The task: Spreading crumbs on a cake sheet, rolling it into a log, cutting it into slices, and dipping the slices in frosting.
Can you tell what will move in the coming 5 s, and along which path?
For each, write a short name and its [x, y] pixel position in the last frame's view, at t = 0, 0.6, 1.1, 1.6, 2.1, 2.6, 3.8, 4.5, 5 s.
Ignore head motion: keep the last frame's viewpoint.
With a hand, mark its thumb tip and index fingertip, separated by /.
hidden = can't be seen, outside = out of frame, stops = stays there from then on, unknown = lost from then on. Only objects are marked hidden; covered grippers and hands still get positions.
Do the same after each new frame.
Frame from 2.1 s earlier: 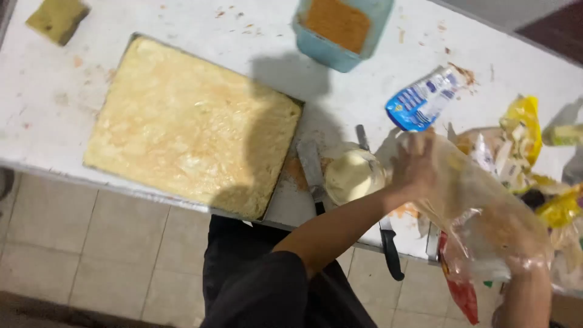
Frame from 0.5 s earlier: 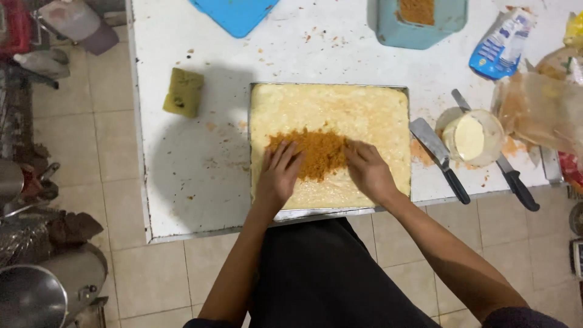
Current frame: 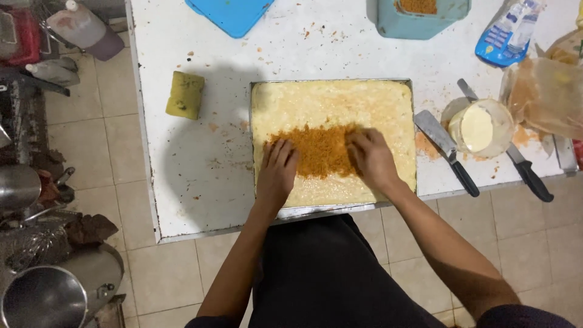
pile of orange-brown crumbs: [319, 151] [321, 146] [332, 150] [338, 147] [339, 146] [340, 145] [331, 153] [332, 152] [337, 150]
left hand: [296, 163]/[298, 150] [376, 145]/[383, 130] [386, 140]/[392, 134] [395, 148]/[404, 135] [355, 179]/[362, 164] [320, 166]/[322, 159] [261, 173]/[257, 162] [292, 179]/[287, 166] [364, 190]/[364, 170]
right hand: [347, 149]/[347, 142] [389, 139]/[391, 128] [404, 132]/[398, 125] [410, 145]/[406, 140] [380, 164]/[378, 155] [357, 157]/[358, 157] [264, 165]/[260, 154] [344, 180]/[340, 171] [363, 177]/[361, 167]

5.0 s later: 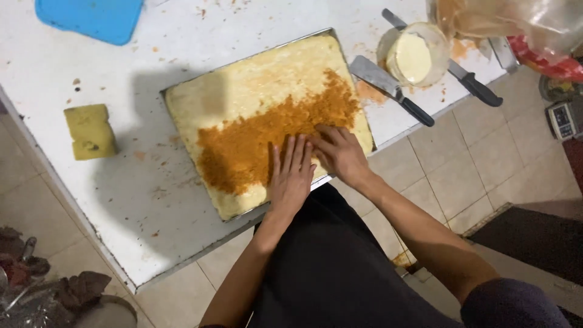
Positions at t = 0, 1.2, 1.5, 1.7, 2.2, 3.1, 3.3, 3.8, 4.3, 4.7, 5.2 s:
left hand: [318, 164]/[311, 144] [323, 151]/[316, 142] [302, 170]/[296, 164] [261, 185]/[257, 175] [245, 199]/[242, 188] [309, 185]/[302, 161] [319, 187]/[313, 168] [230, 215]/[220, 206] [228, 225]/[224, 223] [233, 218]/[225, 223] [238, 214]/[215, 215]
right hand: [314, 150]/[309, 140] [335, 111]/[331, 107] [311, 134]/[308, 133] [308, 138]/[307, 131] [318, 153]/[316, 146] [362, 136]/[356, 130] [367, 134]/[364, 127] [368, 115]/[362, 109] [383, 141]/[383, 138] [362, 162]/[366, 156] [367, 157]/[374, 146]

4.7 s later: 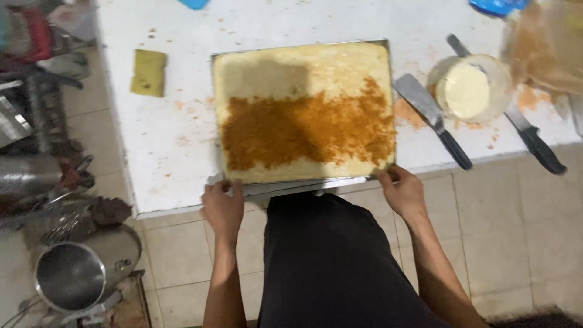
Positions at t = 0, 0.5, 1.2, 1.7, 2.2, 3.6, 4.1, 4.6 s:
yellow sponge cake: [304, 112] [307, 111] [306, 105] [307, 104] [302, 93] [303, 64] [304, 60] [299, 62]
metal baking tray: [304, 114] [304, 114] [304, 114] [304, 114] [300, 94] [304, 70] stops
left hand: [237, 182]/[230, 185] [242, 179]/[223, 173] [255, 168]/[249, 160] [287, 171]/[285, 162] [293, 151]/[301, 156] [306, 110]/[314, 103] [319, 103]/[328, 98] [321, 104]/[331, 98]
right hand: [379, 174]/[386, 171] [383, 168]/[396, 161] [375, 158]/[384, 149] [359, 170]/[367, 161] [358, 148]/[357, 146] [351, 104]/[348, 99] [344, 94]/[348, 95] [382, 90]/[380, 87]

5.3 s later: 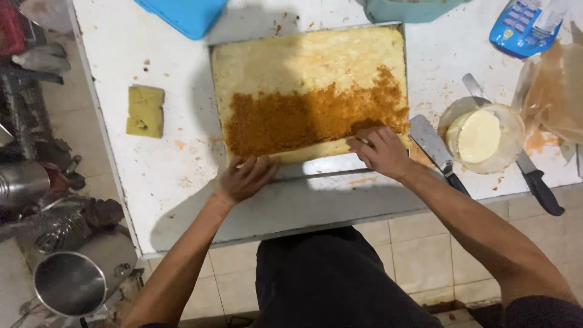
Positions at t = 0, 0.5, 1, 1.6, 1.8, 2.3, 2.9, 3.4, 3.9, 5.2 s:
yellow sponge cake: [311, 97] [310, 93] [311, 86] [313, 81] [310, 70] [312, 78] [311, 76] [317, 143] [318, 139] [317, 91]
metal baking tray: [311, 107] [311, 107] [311, 107] [311, 107] [311, 107] [311, 107] [311, 107] [316, 156] [316, 135] [316, 135]
left hand: [273, 171]/[272, 165] [280, 165]/[285, 157] [284, 143]/[282, 136] [291, 139]/[300, 111] [296, 117]/[293, 102] [289, 128]/[293, 109] [274, 111]/[277, 97] [277, 182]/[290, 165] [295, 185]/[296, 163] [280, 115]/[275, 78]
right hand: [353, 147]/[352, 143] [342, 152]/[341, 148] [333, 140]/[330, 131] [334, 131]/[332, 114] [332, 108]/[332, 98] [343, 128]/[339, 106] [343, 114]/[342, 87] [355, 176]/[357, 158] [352, 172]/[351, 156] [340, 118]/[346, 72]

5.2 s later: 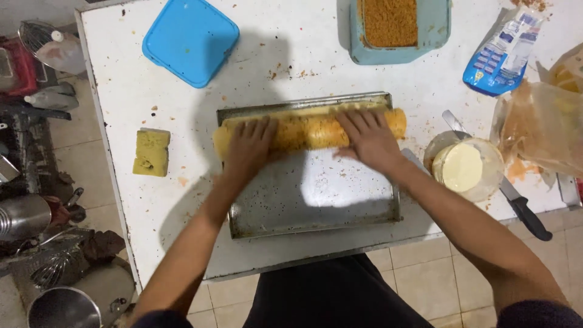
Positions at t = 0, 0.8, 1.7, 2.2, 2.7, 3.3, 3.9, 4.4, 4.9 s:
yellow sponge cake: [310, 131] [315, 183] [308, 167] [315, 165] [316, 163] [297, 163] [307, 164] [306, 163] [314, 164]
long black-handled bread knife: [504, 184] [504, 184] [504, 184] [504, 184] [504, 184] [504, 184] [485, 177] [511, 226] [514, 244]
left hand: [277, 152]/[272, 120] [287, 215]/[282, 173] [313, 187]/[310, 147] [294, 200]/[298, 145] [266, 205]/[269, 152] [312, 186]/[323, 147] [363, 191]/[377, 141] [399, 173]/[415, 160] [406, 194]/[412, 175]
right hand: [331, 156]/[335, 116] [346, 206]/[338, 162] [307, 175]/[314, 152] [340, 193]/[328, 143] [385, 184]/[369, 140] [534, 202]/[563, 182] [526, 228]/[540, 210] [538, 305]/[546, 291] outside/[539, 320]

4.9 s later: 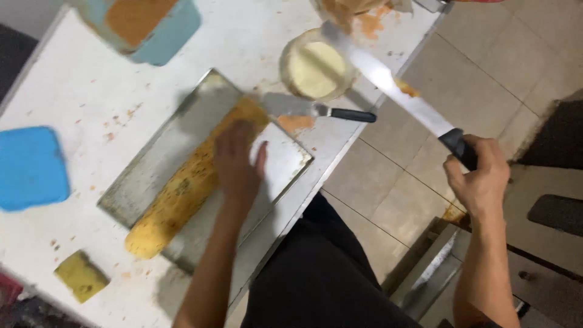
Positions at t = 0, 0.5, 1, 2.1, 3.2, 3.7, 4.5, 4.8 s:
yellow sponge cake: [199, 176] [197, 183] [197, 183] [197, 183] [197, 190] [199, 185] [203, 173] [201, 172]
long black-handled bread knife: [401, 94] [273, 246] [250, 198] [223, 194] [226, 194] [228, 195] [241, 202] [218, 183]
left hand: [263, 141]/[247, 125] [233, 268]/[232, 263] [151, 312]/[118, 306] [193, 178]/[179, 166] [202, 214]/[200, 196] [216, 205]/[187, 186] [219, 193]/[189, 169] [217, 191]/[189, 168]
right hand: [456, 159]/[463, 140] [316, 258]/[307, 247] [290, 266]/[297, 264] [270, 254]/[277, 246] [272, 251]/[280, 243] [272, 253]/[282, 242] [281, 259]/[293, 249] [257, 238]/[270, 226]

